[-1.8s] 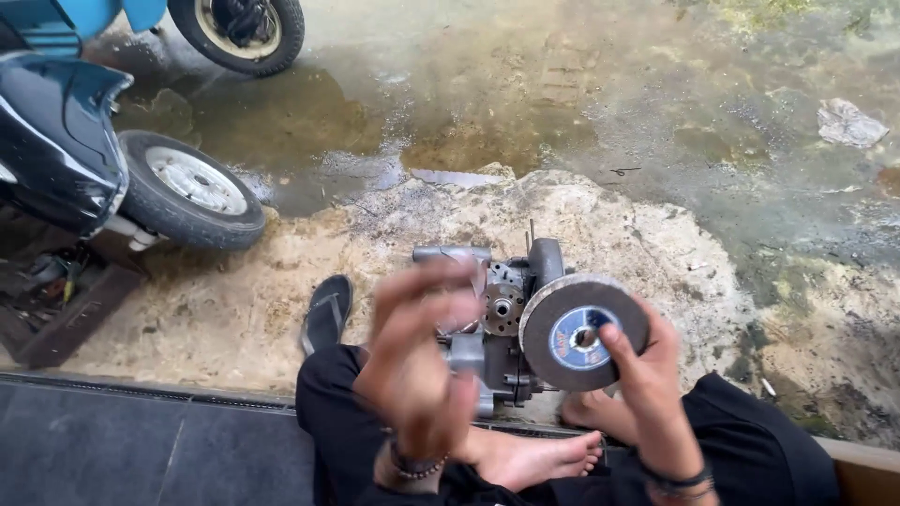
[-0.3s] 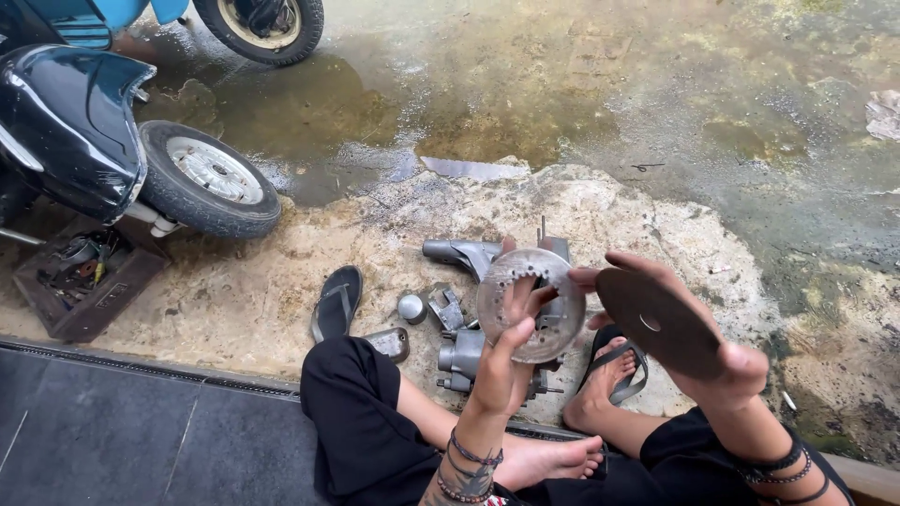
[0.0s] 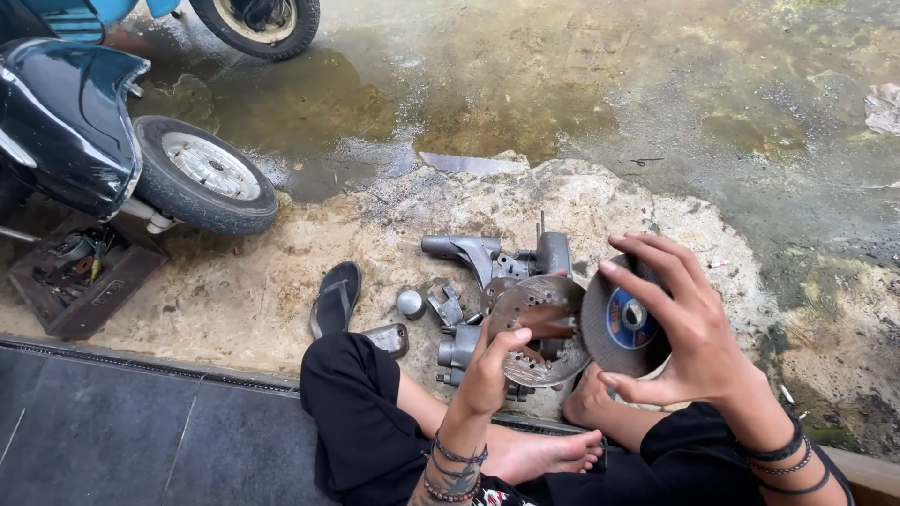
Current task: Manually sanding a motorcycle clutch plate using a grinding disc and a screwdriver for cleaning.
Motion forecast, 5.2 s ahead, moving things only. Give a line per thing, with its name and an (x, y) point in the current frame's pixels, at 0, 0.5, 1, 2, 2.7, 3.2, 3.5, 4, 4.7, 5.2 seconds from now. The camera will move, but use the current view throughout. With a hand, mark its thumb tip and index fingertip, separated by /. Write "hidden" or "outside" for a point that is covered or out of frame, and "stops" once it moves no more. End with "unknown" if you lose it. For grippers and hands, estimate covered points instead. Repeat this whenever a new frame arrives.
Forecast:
dark grinding disc with blue label: (630, 316) (574, 292) (540, 276) (631, 258) (644, 260) (630, 271) (627, 261) (665, 242) (658, 274) (698, 262)
toothed metal clutch plate ring: (541, 330) (527, 328) (561, 321) (642, 296) (634, 302) (628, 304) (624, 305) (595, 310) (591, 318) (559, 298)
left hand: (519, 335)/(535, 304) (532, 326)/(527, 305) (514, 311)/(523, 296) (624, 281)/(614, 272) (657, 281)/(639, 275) (635, 285)/(611, 286) (630, 291)/(612, 280) (577, 297)/(591, 291) (538, 303)/(601, 278) (504, 299)/(547, 227)
right hand: (601, 370)/(600, 266) (576, 340)/(623, 225) (589, 312)/(582, 285) (654, 294)/(654, 284) (657, 285)/(655, 271) (641, 295)/(642, 289) (638, 288)/(639, 278) (633, 281)/(712, 215) (612, 309)/(632, 237) (774, 242)/(664, 212)

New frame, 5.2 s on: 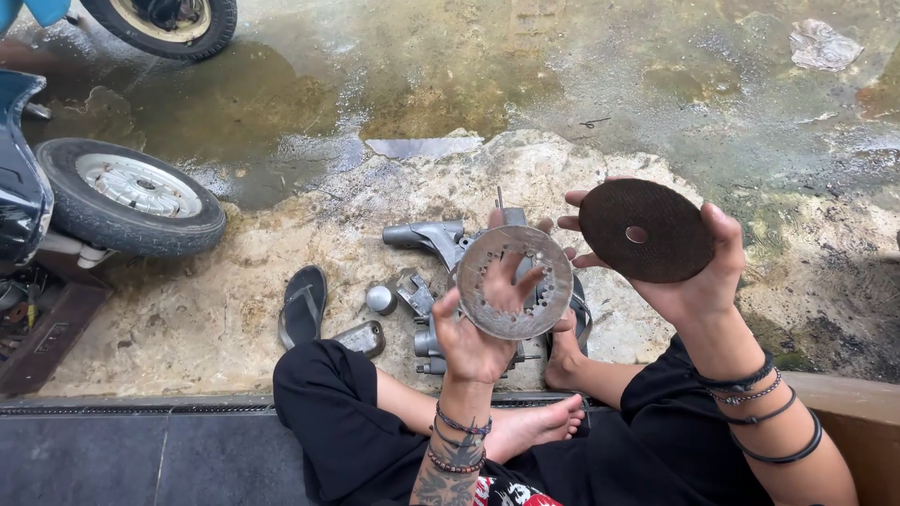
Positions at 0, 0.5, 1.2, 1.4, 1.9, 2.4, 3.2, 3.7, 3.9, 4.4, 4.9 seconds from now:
dark grinding disc with blue label: (643, 232) (560, 319) (547, 339) (533, 337) (561, 323) (571, 329) (541, 357) (539, 347) (535, 359) (562, 331) (558, 324)
toothed metal clutch plate ring: (515, 282) (476, 307) (462, 296) (445, 297) (471, 301) (475, 309) (450, 309) (452, 308) (450, 311) (461, 306) (454, 304)
left hand: (459, 291)/(497, 210) (447, 326)/(483, 240) (430, 315)/(450, 231) (411, 312)/(427, 232) (435, 313)/(451, 234) (438, 313)/(455, 242) (424, 326)/(430, 247) (428, 331)/(433, 252) (427, 334)/(434, 252) (435, 336)/(440, 252) (424, 336)/(427, 249)
right hand: (711, 205)/(607, 185) (532, 366)/(525, 307) (516, 383)/(512, 318) (514, 392)/(502, 318) (534, 386)/(529, 295) (540, 390)/(533, 317) (525, 406)/(516, 327) (525, 396)/(513, 316) (521, 411)/(511, 324) (542, 388)/(531, 315) (532, 407)/(518, 323)

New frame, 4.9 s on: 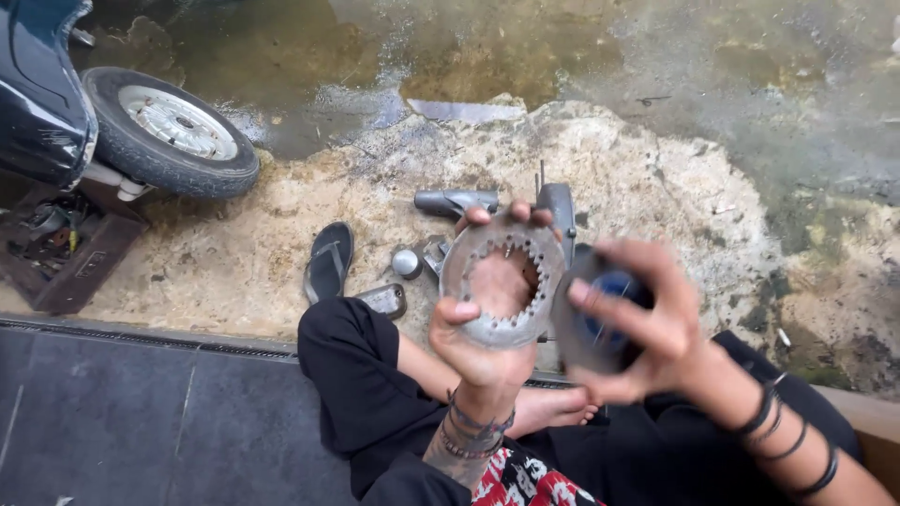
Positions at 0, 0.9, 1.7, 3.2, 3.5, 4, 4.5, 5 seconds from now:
dark grinding disc with blue label: (605, 313) (581, 357) (585, 357) (582, 367) (597, 309) (585, 357) (603, 313) (689, 268)
toothed metal clutch plate ring: (503, 281) (507, 298) (505, 317) (502, 297) (500, 283) (496, 296) (508, 275) (500, 287)
left hand: (469, 310)/(481, 220) (490, 324)/(475, 234) (510, 352)/(476, 262) (465, 316)/(466, 241) (462, 311)/(464, 241) (458, 313)/(459, 239) (469, 302)/(474, 230) (438, 308)/(466, 231)
right hand: (565, 394)/(562, 308) (557, 413)/(551, 313) (556, 408)/(556, 310) (556, 416)/(555, 320) (560, 392)/(557, 300) (556, 410)/(550, 320) (573, 373)/(578, 283) (663, 333)/(667, 226)

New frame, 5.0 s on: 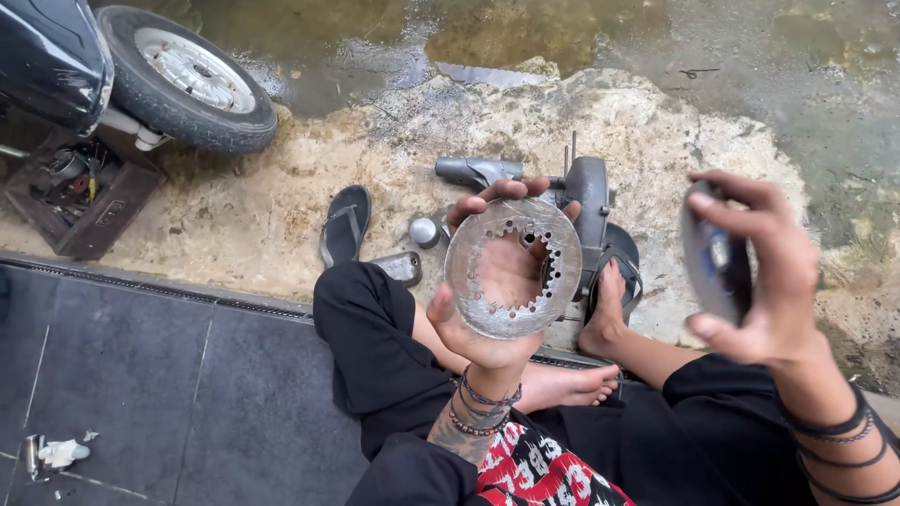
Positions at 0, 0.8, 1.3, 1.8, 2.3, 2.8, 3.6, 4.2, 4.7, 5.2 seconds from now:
dark grinding disc with blue label: (717, 253) (598, 326) (603, 347) (607, 351) (612, 328) (679, 275) (673, 304) (667, 307) (694, 296) (655, 291)
toothed metal clutch plate ring: (513, 268) (502, 285) (509, 292) (508, 303) (512, 295) (508, 287) (582, 199) (578, 210) (546, 259) (522, 267)
left hand: (448, 289)/(479, 208) (488, 328)/(462, 270) (485, 355)/(478, 305) (458, 334)/(462, 317) (468, 336)/(468, 315) (427, 290)/(458, 276) (559, 261)/(533, 197) (554, 262)/(521, 201) (505, 235)/(520, 213) (484, 286)/(516, 186)
right hand: (684, 321)/(696, 206) (574, 402)/(563, 299) (583, 419)/(573, 315) (591, 426)/(570, 320) (598, 425)/(575, 316) (677, 336)/(641, 234) (710, 363)/(611, 253) (708, 369)/(613, 256) (758, 325)/(626, 260) (733, 284)/(601, 250)

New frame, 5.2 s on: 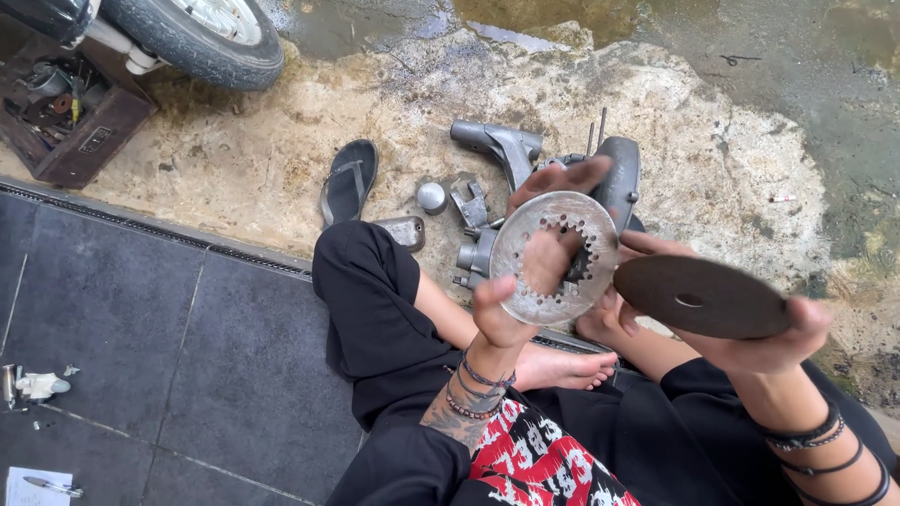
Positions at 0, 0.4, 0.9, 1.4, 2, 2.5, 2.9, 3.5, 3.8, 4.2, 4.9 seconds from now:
dark grinding disc with blue label: (696, 298) (663, 330) (636, 339) (658, 319) (657, 315) (714, 288) (647, 339) (646, 345) (630, 352) (620, 360) (618, 346)
toothed metal clutch plate ring: (554, 259) (562, 273) (558, 279) (558, 283) (560, 277) (548, 286) (567, 284) (564, 303) (563, 279) (553, 283) (550, 276)
left hand: (512, 277)/(556, 168) (509, 273)/(552, 199) (522, 320)/(521, 238) (514, 325)/(512, 242) (520, 333)/(517, 246) (500, 318)/(497, 237) (546, 337)/(530, 253) (542, 352)/(526, 267) (535, 341)/(519, 262) (527, 333)/(513, 254) (524, 321)/(508, 238)
right hand: (791, 302)/(637, 247) (609, 391)/(641, 299) (591, 398)/(613, 302) (593, 401)/(619, 304) (597, 394)/(621, 298) (661, 346)/(686, 250) (600, 386)/(627, 290) (596, 398)/(623, 303) (583, 411)/(607, 323) (579, 409)/(603, 315) (581, 400)/(603, 302)

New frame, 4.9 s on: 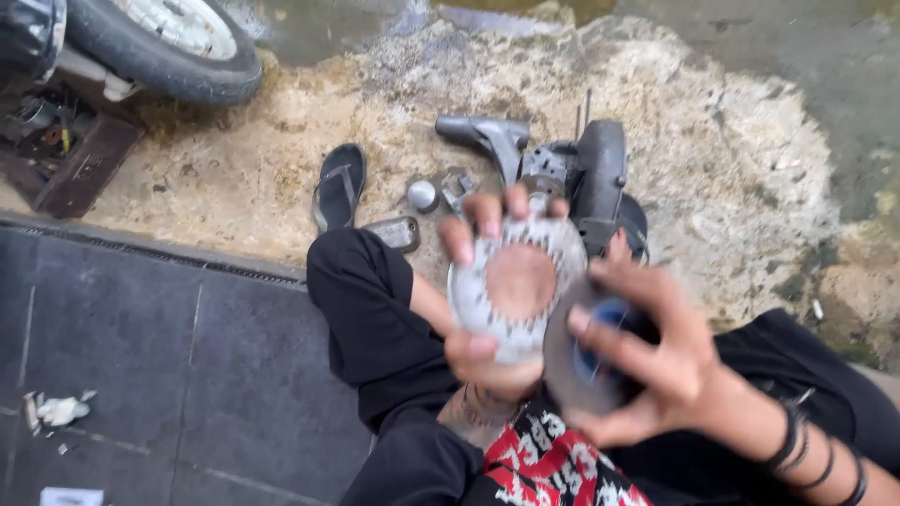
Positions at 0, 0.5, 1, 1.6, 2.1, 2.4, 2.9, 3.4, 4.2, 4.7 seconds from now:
dark grinding disc with blue label: (600, 342) (707, 237) (639, 255) (674, 229) (682, 236) (712, 212) (713, 213) (638, 343) (701, 340) (659, 293)
toothed metal clutch plate ring: (517, 284) (546, 264) (541, 203) (576, 165) (569, 179) (572, 177) (573, 180) (545, 217) (562, 238) (525, 227)
left hand: (494, 332)/(471, 248) (476, 269)/(519, 196) (498, 172)/(548, 109) (527, 201)/(517, 170) (532, 206)/(519, 181) (526, 205)/(522, 185) (519, 207)/(522, 184) (521, 211)/(510, 177) (516, 236)/(506, 219) (526, 271)/(519, 205)
right hand: (568, 398)/(583, 298) (715, 294)/(686, 191) (706, 235)/(580, 222) (758, 204)/(641, 186) (769, 218)/(647, 195) (821, 195)/(677, 154) (818, 198)/(688, 163) (618, 396)/(600, 264) (655, 323)/(626, 269) (766, 272)/(587, 249)

